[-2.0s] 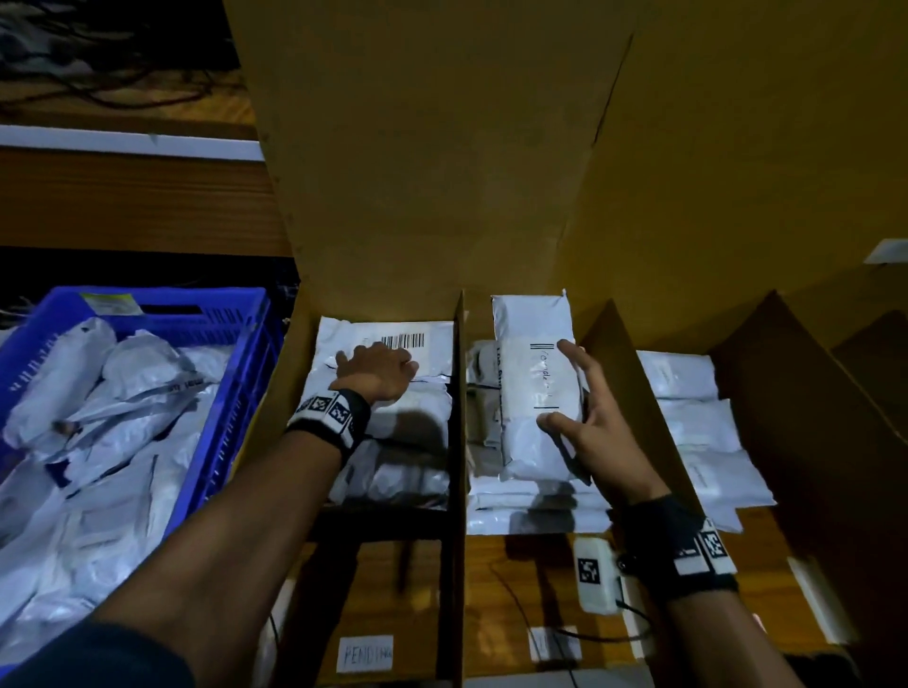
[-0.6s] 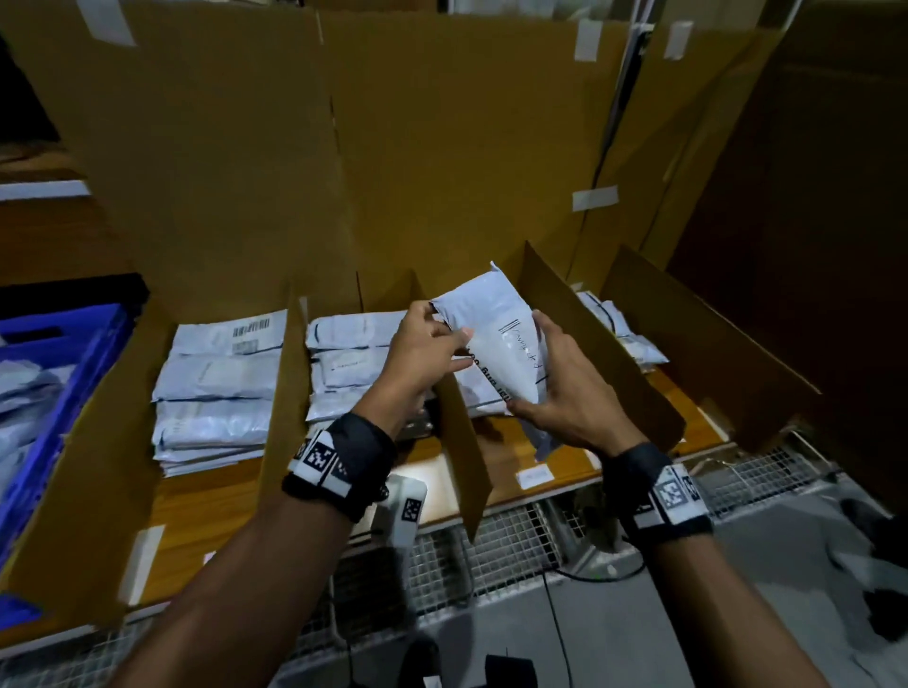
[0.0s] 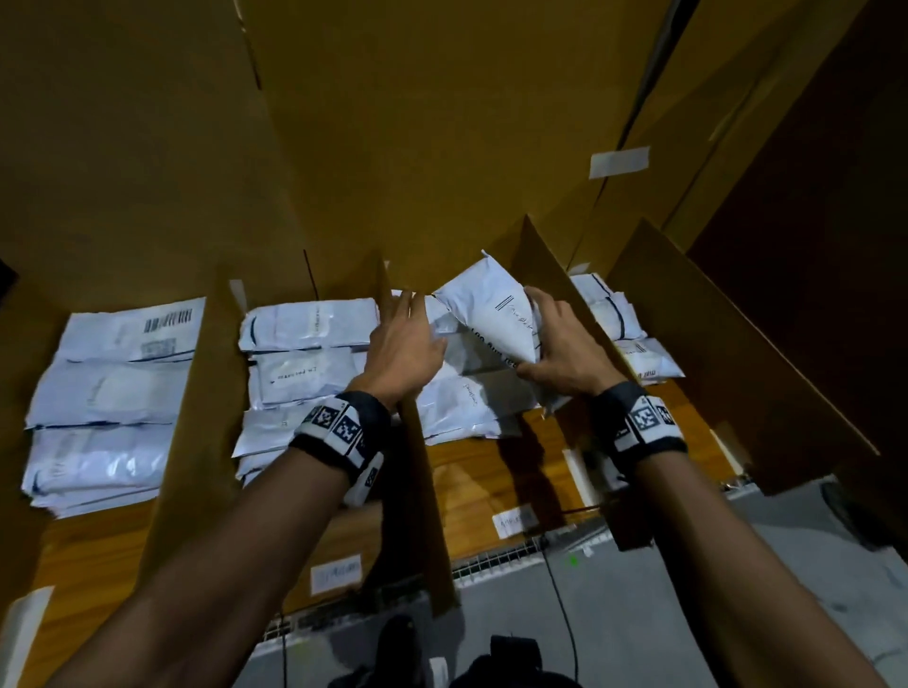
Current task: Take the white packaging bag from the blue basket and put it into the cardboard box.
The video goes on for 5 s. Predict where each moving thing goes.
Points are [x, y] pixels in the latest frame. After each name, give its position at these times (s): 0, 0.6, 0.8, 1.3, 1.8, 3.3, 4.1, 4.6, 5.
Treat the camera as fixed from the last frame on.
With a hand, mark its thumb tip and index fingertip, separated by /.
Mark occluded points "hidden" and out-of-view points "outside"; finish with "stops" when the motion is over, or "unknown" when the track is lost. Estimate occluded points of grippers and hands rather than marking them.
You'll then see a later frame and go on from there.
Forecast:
white packaging bag: [494, 309] [443, 288] [439, 287] [442, 291] [460, 289] stops
left hand: [441, 337]/[417, 292] [424, 362]/[410, 305] [429, 362]/[412, 303] [426, 359]/[413, 300] stops
right hand: [516, 375]/[527, 289] [468, 326]/[463, 275] [460, 315]/[448, 272] [449, 324]/[433, 278] [474, 314]/[458, 273] [442, 326]/[435, 281] [445, 326]/[428, 288] [429, 338]/[431, 297] [474, 420]/[441, 377]

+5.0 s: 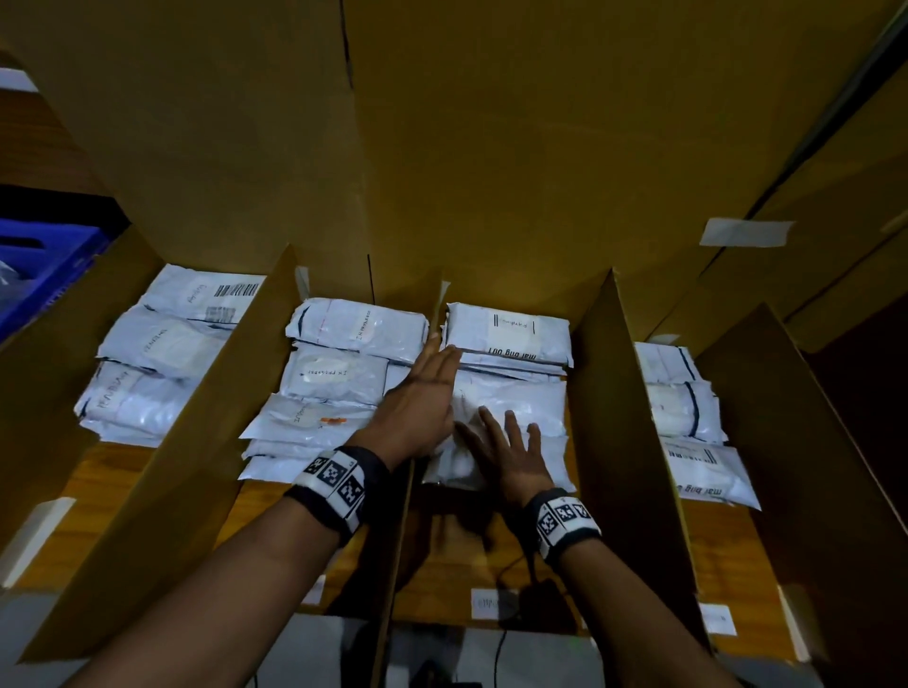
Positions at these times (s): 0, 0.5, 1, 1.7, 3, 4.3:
left hand: [439, 401]/[456, 340] [436, 404]/[448, 345] [387, 439]/[396, 413] outside outside outside
right hand: [488, 475]/[464, 419] [484, 466]/[465, 405] [452, 441]/[462, 415] outside outside outside

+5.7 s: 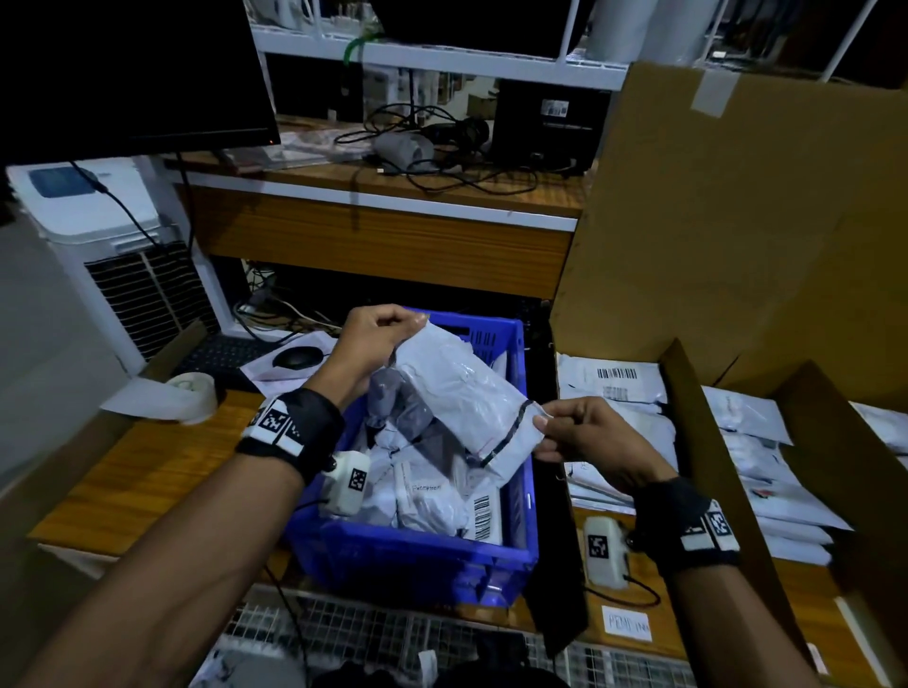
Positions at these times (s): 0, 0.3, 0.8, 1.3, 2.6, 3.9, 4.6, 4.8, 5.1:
white packaging bag marked PENDING: [470, 397] [476, 371] [511, 372] [494, 373] [515, 402] [533, 357] [666, 417] [691, 412] [679, 394]
white packaging bag: [390, 369] [390, 369] [390, 369] [390, 369] [409, 375] [459, 351] [504, 374] [522, 369] [546, 371]
left hand: [422, 322]/[421, 330] [427, 303]/[425, 313] [509, 438]/[496, 434] [483, 394]/[482, 372] [415, 390]/[404, 375] [435, 362]/[444, 336] [496, 371]/[490, 361] [520, 366]/[507, 359] [543, 368]/[527, 364]
right hand: [536, 418]/[529, 429] [555, 386]/[559, 411] [517, 362]/[511, 360] [513, 374]/[503, 351] [512, 403]/[517, 381] [533, 365]/[540, 326] [677, 420]/[696, 397] [703, 413]/[704, 399] [703, 393]/[703, 382]

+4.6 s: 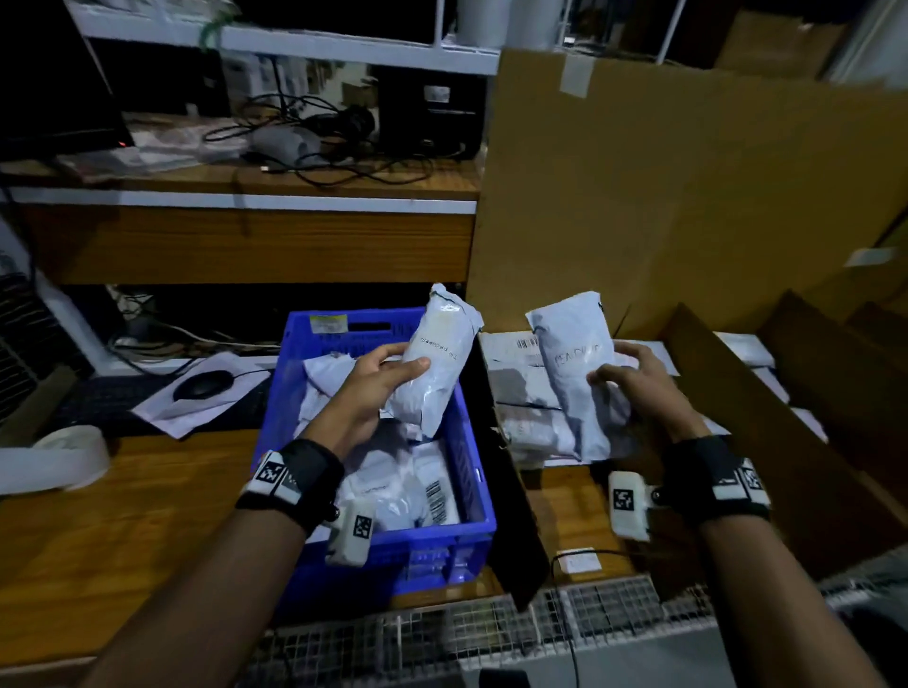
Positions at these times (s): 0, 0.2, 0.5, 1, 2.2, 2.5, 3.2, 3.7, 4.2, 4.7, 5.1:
white packaging bag marked PENDING: [583, 372] [602, 363] [590, 349] [538, 332] [522, 342] stops
white packaging bag: [434, 360] [452, 353] [475, 350] [469, 356] [487, 343] [535, 367] [695, 512] [783, 427] [726, 395] [655, 340] [628, 343]
left hand: [427, 359]/[418, 350] [448, 350]/[434, 345] [469, 348]/[453, 347] [463, 355]/[447, 353] [474, 349]/[454, 338] [516, 377]/[501, 357] [723, 476]/[687, 460] [718, 413]/[707, 411] [679, 422]/[665, 390] [635, 375]/[620, 339] [631, 387]/[623, 334]
right hand: [593, 373]/[605, 349] [611, 363]/[610, 350] [608, 345]/[607, 336] [561, 329]/[558, 321] [517, 290]/[509, 299] [565, 329]/[559, 322] [743, 564]/[725, 459] [819, 481]/[819, 405] [764, 432]/[768, 382] [681, 372]/[690, 338] [654, 362]/[645, 335]

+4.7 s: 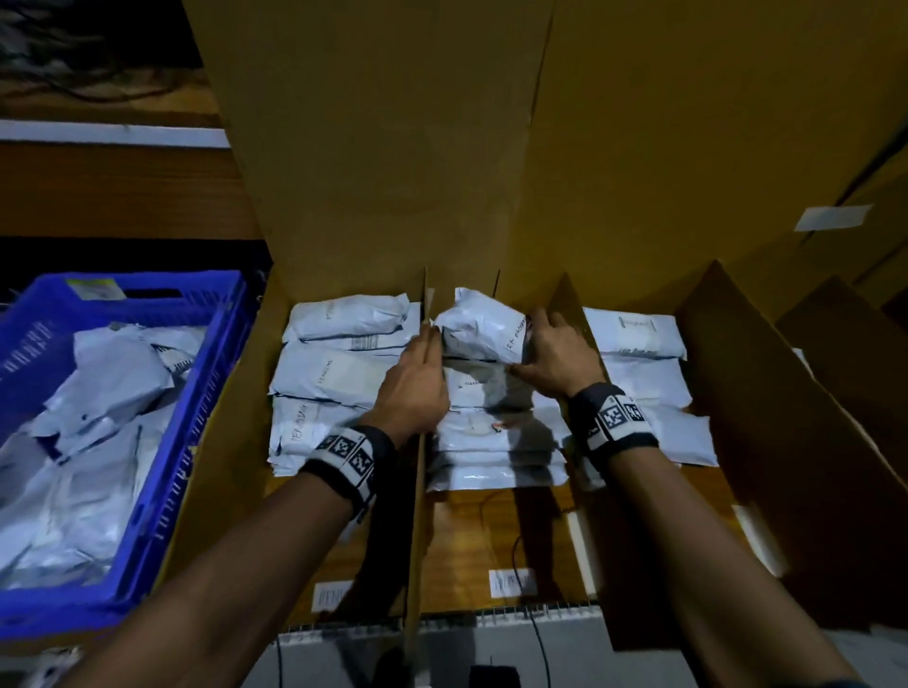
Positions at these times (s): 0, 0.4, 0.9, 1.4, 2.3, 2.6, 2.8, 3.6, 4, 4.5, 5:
white packaging bag: [482, 328] [481, 324] [491, 332] [497, 341] stops
white packaging bag: [111, 380] [111, 380] [111, 380] [111, 380] [111, 380] [111, 380] [111, 380] [102, 359] [52, 399] outside outside
left hand: [438, 376]/[431, 325] [435, 390]/[433, 320] [434, 388]/[437, 321] [432, 380]/[431, 351] outside/[17, 598] outside/[12, 594] outside/[10, 586] [76, 441]/[138, 396] outside/[14, 378] outside outside
right hand: [507, 372]/[531, 326] [509, 349]/[505, 315] [478, 350]/[475, 317] [482, 352]/[479, 343] [78, 579]/[85, 549] [48, 596]/[94, 560] [48, 550]/[103, 509] [71, 495]/[123, 457] [74, 492]/[118, 453] outside/[59, 409] outside

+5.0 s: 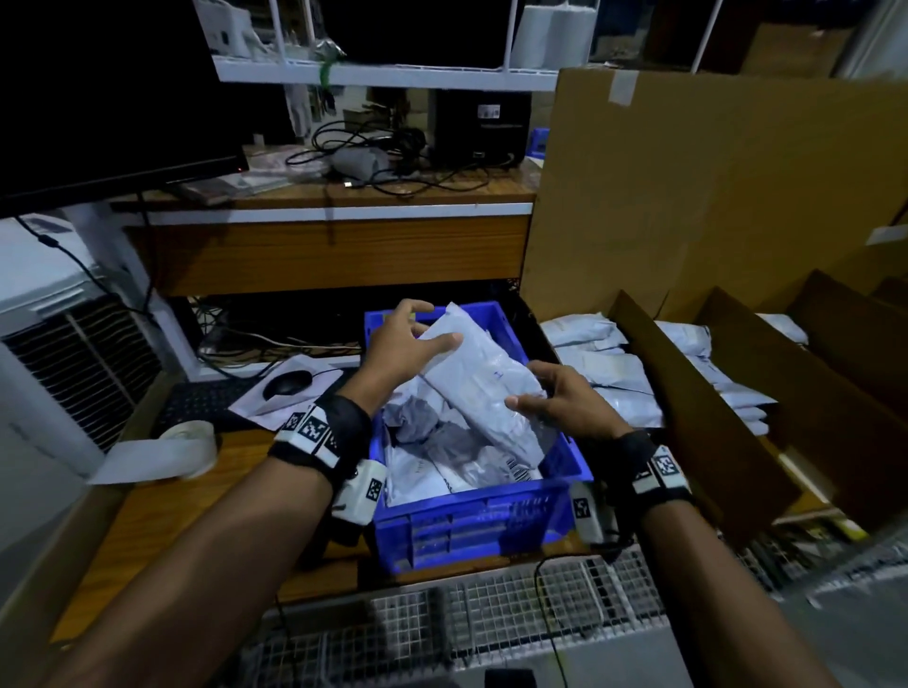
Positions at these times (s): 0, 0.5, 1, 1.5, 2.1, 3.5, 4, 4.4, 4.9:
white packaging bag: [482, 383] [512, 366] [515, 353] [507, 348] [502, 346] [535, 374] [512, 372] [522, 328] [530, 319]
white packaging bag: hidden hidden hidden hidden hidden [450, 356] [507, 324] [517, 333] [519, 331]
left hand: [464, 335]/[435, 308] [513, 350]/[492, 353] [499, 357]/[491, 362] [487, 321]/[487, 317] [480, 320]/[477, 317] [425, 331]/[411, 329] [479, 348]/[455, 343] [487, 353]/[466, 352] [489, 366]/[453, 331]
right hand: [508, 401]/[504, 383] [576, 335]/[595, 308] [539, 328]/[523, 328] [524, 323]/[511, 321] [517, 354]/[506, 330] [549, 372]/[544, 360] [529, 347]/[524, 327] [545, 333]/[537, 322] [548, 333]/[547, 314]

